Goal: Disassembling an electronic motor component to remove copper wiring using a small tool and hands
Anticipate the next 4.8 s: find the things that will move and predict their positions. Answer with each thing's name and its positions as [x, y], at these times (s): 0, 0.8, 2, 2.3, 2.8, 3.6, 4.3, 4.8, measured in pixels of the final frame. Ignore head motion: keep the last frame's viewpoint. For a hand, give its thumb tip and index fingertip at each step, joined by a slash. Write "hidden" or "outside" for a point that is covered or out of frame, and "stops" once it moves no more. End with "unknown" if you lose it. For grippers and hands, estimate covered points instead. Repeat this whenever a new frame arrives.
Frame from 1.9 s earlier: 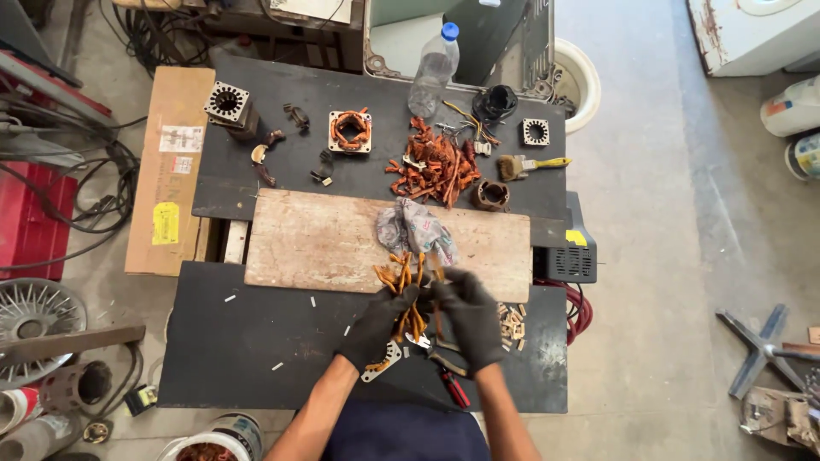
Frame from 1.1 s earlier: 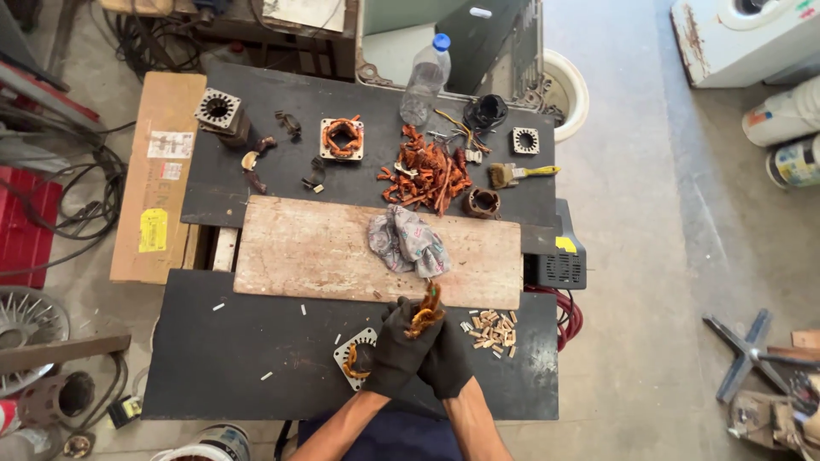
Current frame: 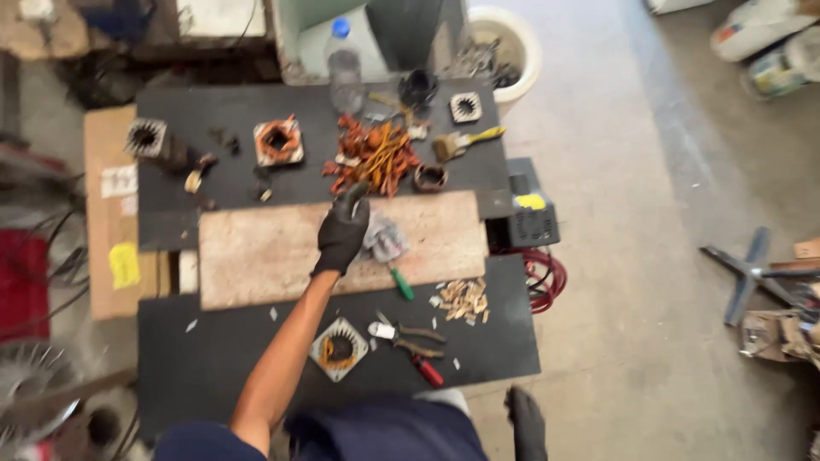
square metal stator with copper winding: [338, 350] [338, 350] [345, 386] [349, 377] [351, 378] [354, 379] [343, 379] [347, 378]
cutting pliers with dark handles: [404, 337] [404, 337] [395, 355] [383, 366] [379, 365] [379, 368] stops
red-handled screwdriver: [420, 364] [420, 364] [420, 364] [419, 348] [422, 327] stops
left hand: [364, 202]/[363, 184] [355, 366]/[305, 347] [374, 403]/[333, 369] [356, 363]/[334, 348] [367, 378]/[333, 336] [382, 385]/[334, 339] [369, 388]/[317, 348] [374, 382]/[328, 349]
right hand: [517, 389]/[511, 388] [417, 365]/[422, 339] [413, 383]/[404, 362] [400, 380]/[389, 364] [390, 372]/[382, 359] [395, 381]/[392, 355] [394, 378]/[391, 355] [389, 373]/[400, 353]

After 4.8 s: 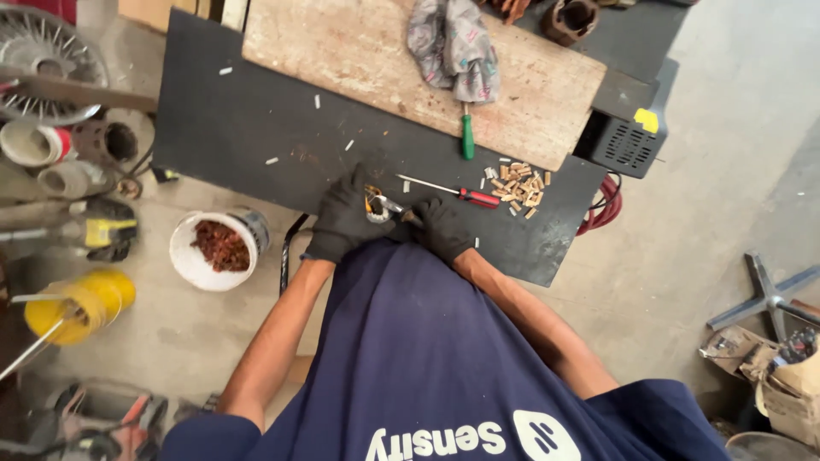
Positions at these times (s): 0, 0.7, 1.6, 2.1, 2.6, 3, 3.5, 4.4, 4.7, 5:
square metal stator with copper winding: [374, 205] [371, 207] [357, 188] [381, 185] [354, 185] [359, 206] [372, 177] [370, 183] stops
cutting pliers with dark handles: [406, 215] [431, 210] [428, 210] [431, 211] [426, 217] [425, 217] [421, 215] [411, 201] [408, 206] [407, 211]
left hand: [398, 221]/[365, 167] [362, 206]/[356, 186] [363, 190]/[342, 179] [380, 199]/[373, 181] [355, 198]/[343, 194] [373, 196]/[367, 188] [379, 159]/[367, 169] [377, 162]/[369, 172] [379, 169]/[362, 181] [379, 172]/[355, 184]
right hand: [409, 220]/[428, 208] [431, 234]/[434, 219] [435, 242]/[427, 229] [440, 244]/[428, 223] [441, 248]/[425, 225] [441, 249]/[427, 229] [435, 240]/[428, 223] [418, 216]/[417, 202] [416, 225]/[418, 207] [407, 229]/[411, 204]

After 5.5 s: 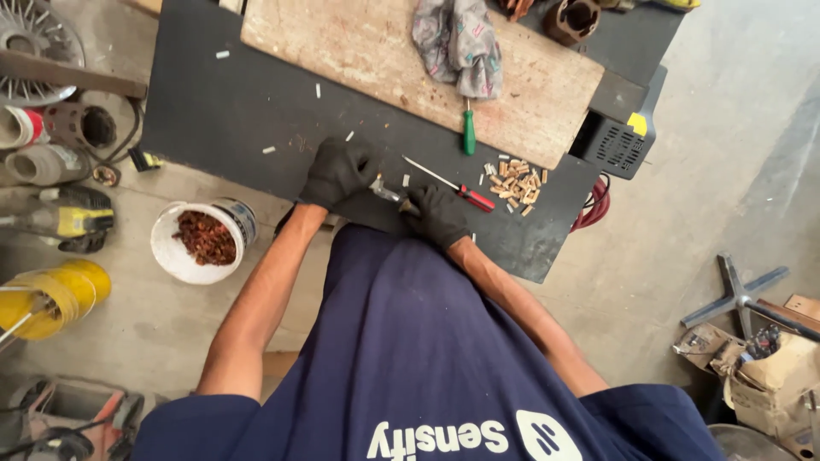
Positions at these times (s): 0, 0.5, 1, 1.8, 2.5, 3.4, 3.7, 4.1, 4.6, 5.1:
cutting pliers with dark handles: [404, 204] [436, 151] [476, 147] [400, 273] [396, 228] [378, 240] [365, 259] [367, 232] [349, 160] [334, 245]
left hand: [378, 158]/[357, 169] [385, 154]/[381, 153] [378, 154]/[377, 151] [374, 159]/[375, 159] [373, 159]/[375, 159] [374, 160]/[376, 158] [373, 160]/[374, 159] [373, 163]/[374, 162] [375, 157]/[373, 162] [374, 156]/[379, 154]
right hand: [406, 219]/[413, 194] [405, 207]/[412, 190] [411, 201]/[419, 191] [406, 211]/[404, 193] [416, 216]/[418, 193] [422, 214]/[422, 193] [415, 217]/[412, 188] [407, 207]/[407, 185] [409, 194]/[417, 186] [400, 188]/[409, 185]

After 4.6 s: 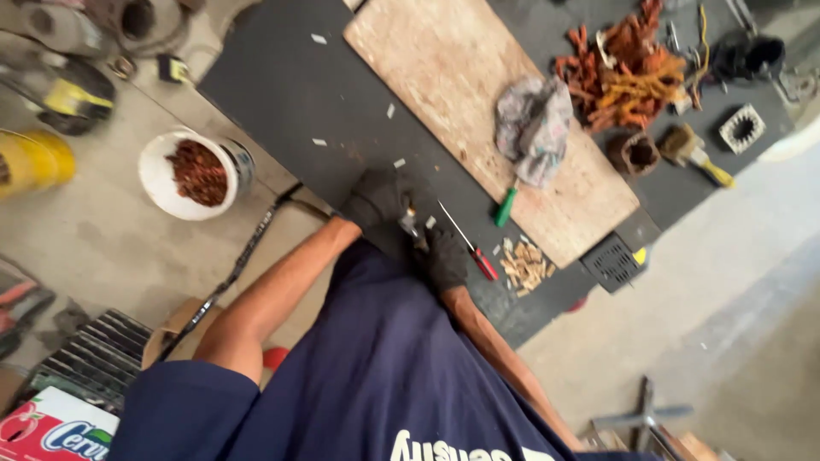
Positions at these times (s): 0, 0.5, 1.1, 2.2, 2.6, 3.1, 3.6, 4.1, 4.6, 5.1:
square metal stator with copper winding: [406, 213] [409, 218] [407, 230] [382, 231] [390, 223] [396, 204] [399, 202] [409, 224] [382, 187] [392, 203]
cutting pliers with dark handles: [419, 239] [412, 256] [446, 275] [433, 266] stops
short strand of copper winding: hidden hidden hidden hidden hidden hidden [412, 212] [426, 218] [435, 231] [443, 238]
left hand: [411, 200]/[407, 202] [412, 199]/[415, 197] [404, 204]/[413, 191] [381, 223]/[372, 194] [390, 223]/[386, 193] [389, 200]/[378, 178] [399, 194]/[383, 167] [428, 212]/[408, 186] [390, 152]/[370, 152] [400, 173]/[366, 176]
right hand: [426, 243]/[436, 239] [424, 242]/[433, 242] [439, 276]/[458, 261] [382, 237]/[399, 243] [388, 233]/[399, 231] [396, 207]/[401, 201] [408, 226]/[410, 226] [419, 227]/[424, 221] [442, 243]/[436, 248] [448, 258]/[443, 259]

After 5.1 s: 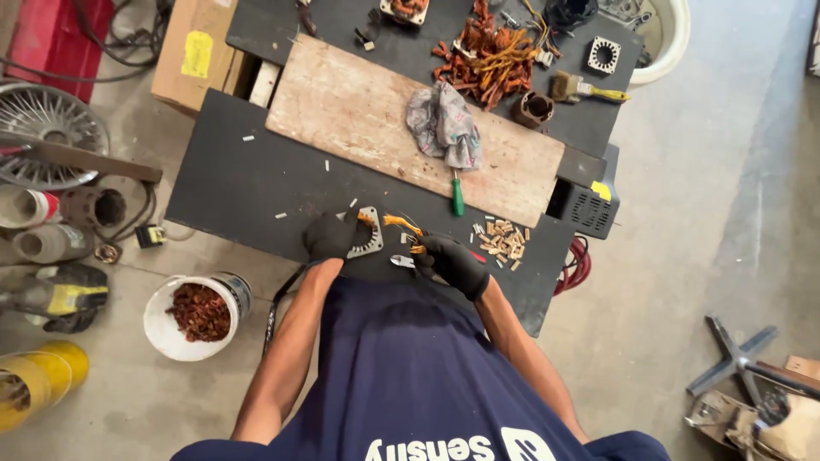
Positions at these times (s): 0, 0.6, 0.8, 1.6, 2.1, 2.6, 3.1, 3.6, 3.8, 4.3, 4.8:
short strand of copper winding: [405, 227] [434, 274] [424, 272] [440, 296] [433, 253] [443, 278] [440, 269] [493, 118] hidden hidden hidden
left hand: [355, 204]/[331, 223] [409, 273]/[419, 260] [416, 269]/[413, 253] [436, 290]/[441, 268] [425, 280]/[410, 258] [437, 272]/[445, 248] [429, 276]/[429, 286] [359, 210]/[349, 198] [352, 221]/[329, 211] [356, 222]/[336, 216] [356, 223]/[340, 222]
right hand: [418, 241]/[415, 245] [430, 277]/[442, 284] [430, 275]/[442, 290] [437, 290]/[425, 290] [444, 271]/[449, 259] [450, 275]/[439, 264] [461, 261]/[456, 255] [497, 129]/[489, 136] [523, 76]/[522, 81] [494, 152]/[504, 147] [446, 277]/[455, 244]

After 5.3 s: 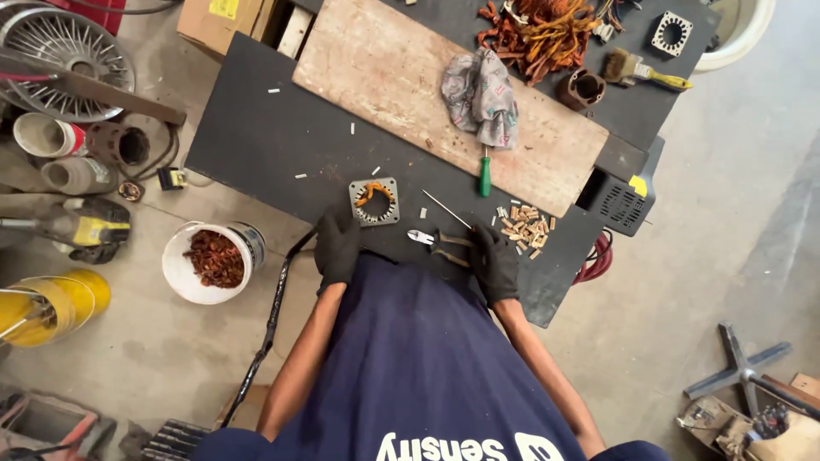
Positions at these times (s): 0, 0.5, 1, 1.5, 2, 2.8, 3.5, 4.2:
square metal stator with copper winding: [374, 201] [379, 198] [384, 193] [397, 234] [397, 234] [403, 227] [406, 224] [401, 229]
left hand: [353, 216]/[339, 212] [377, 224]/[373, 174] [380, 199]/[386, 178] [385, 235]/[402, 211] [384, 234]/[404, 207] [405, 218]/[411, 185] [401, 214]/[404, 207] [393, 217]/[397, 207]
right hand: [469, 255]/[478, 225] [449, 260]/[454, 238] [453, 232]/[460, 223] [441, 251]/[446, 239] [443, 249]/[448, 239] [437, 256]/[449, 235] [443, 240]/[455, 234] [442, 249]/[452, 237]

